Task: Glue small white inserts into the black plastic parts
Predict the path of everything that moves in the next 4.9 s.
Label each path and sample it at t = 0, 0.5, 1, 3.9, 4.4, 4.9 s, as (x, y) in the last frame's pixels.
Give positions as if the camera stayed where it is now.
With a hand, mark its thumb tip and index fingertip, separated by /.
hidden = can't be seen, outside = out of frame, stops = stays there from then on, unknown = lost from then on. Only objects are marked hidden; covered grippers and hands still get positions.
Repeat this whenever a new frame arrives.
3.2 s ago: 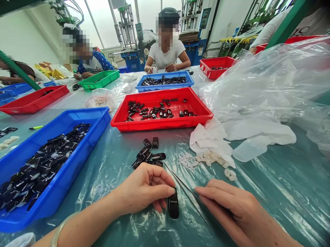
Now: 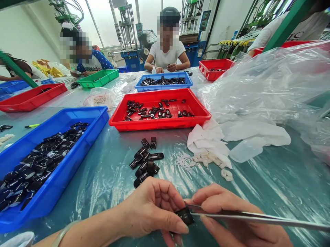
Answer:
black plastic part: (185, 217) (184, 212) (184, 217) (185, 224) (191, 238) (189, 214)
metal tweezers: hidden hidden (257, 194) hidden hidden (242, 184)
left hand: (191, 229)/(185, 209) (191, 226)/(184, 205) (189, 230)/(184, 208) (190, 237)/(186, 217) outside/(191, 228) (191, 221)/(188, 204)

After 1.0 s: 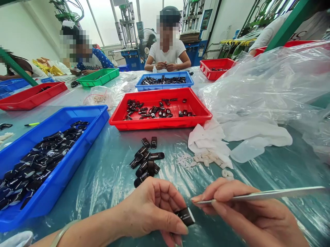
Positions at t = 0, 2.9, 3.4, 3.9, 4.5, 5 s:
black plastic part: (185, 218) (186, 224) (192, 238) (190, 214) (189, 212) (191, 215)
metal tweezers: (260, 196) hidden hidden (245, 184) (237, 183) (221, 184)
left hand: (190, 231)/(185, 209) (191, 238)/(187, 217) outside/(192, 229) (192, 221)/(189, 204) (188, 234)/(189, 203) (190, 236)/(190, 205)

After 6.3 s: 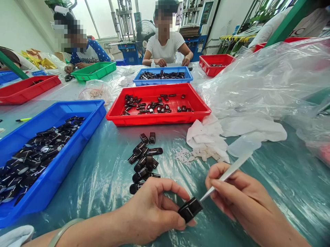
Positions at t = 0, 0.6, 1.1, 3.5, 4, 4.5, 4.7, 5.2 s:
black plastic part: (190, 210) (194, 217) (198, 229) (191, 203) (190, 207) (183, 196) (183, 199) (190, 214)
metal tweezers: (227, 174) (195, 196) (201, 199) stops
translucent glue bottle: (245, 145) (245, 145) (245, 145) (245, 145) (245, 145) (245, 145) (244, 143) (219, 183)
left hand: (190, 231)/(189, 200) (195, 231)/(192, 207) (199, 235)/(192, 218) (193, 217)/(183, 199) (200, 224)/(193, 213) (195, 208)/(188, 204) (195, 212)/(188, 204) (202, 233)/(196, 218)
right hand: (207, 174)/(210, 179) (198, 201)/(208, 211) (200, 213)/(185, 223) unknown

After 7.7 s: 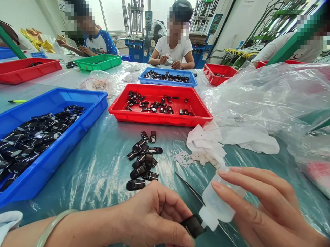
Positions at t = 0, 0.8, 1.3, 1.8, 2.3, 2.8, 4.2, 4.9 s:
black plastic part: (192, 227) (193, 227) (194, 228) (194, 230) (194, 232) (194, 228) (184, 208) (186, 214)
translucent glue bottle: (222, 196) (223, 198) (223, 199) (221, 197) (218, 197) (221, 198) (259, 152) (252, 156)
left hand: outside/(199, 234) (199, 245)/(200, 240) outside/(200, 242) outside/(200, 242) outside/(199, 243) outside/(200, 238) (194, 227)/(186, 214) (198, 233)/(192, 221)

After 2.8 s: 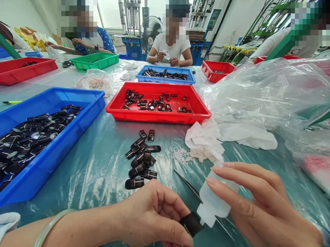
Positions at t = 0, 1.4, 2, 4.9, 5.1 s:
black plastic part: (191, 224) (182, 205) (184, 211) (176, 209) (177, 208)
translucent glue bottle: (218, 194) (257, 147) (249, 153) stops
left hand: (196, 245)/(198, 234) (191, 224)/(184, 211) (196, 230)/(190, 217) (183, 217)/(188, 220) (183, 222)/(186, 223)
right hand: (229, 187)/(208, 185) (244, 147)/(269, 130) (206, 161)/(198, 153) (192, 212)/(182, 218) (195, 190)/(184, 185)

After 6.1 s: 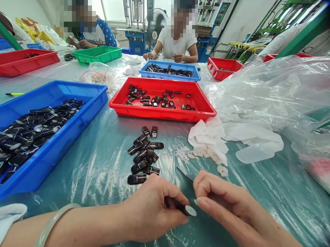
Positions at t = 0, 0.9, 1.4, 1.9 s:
left hand: (186, 219)/(191, 215) (185, 218)/(194, 225) (185, 214)/(191, 222) (184, 217)/(191, 222)
right hand: (196, 192)/(208, 210) (187, 198)/(193, 213) (182, 197)/(192, 210) (186, 194)/(189, 206)

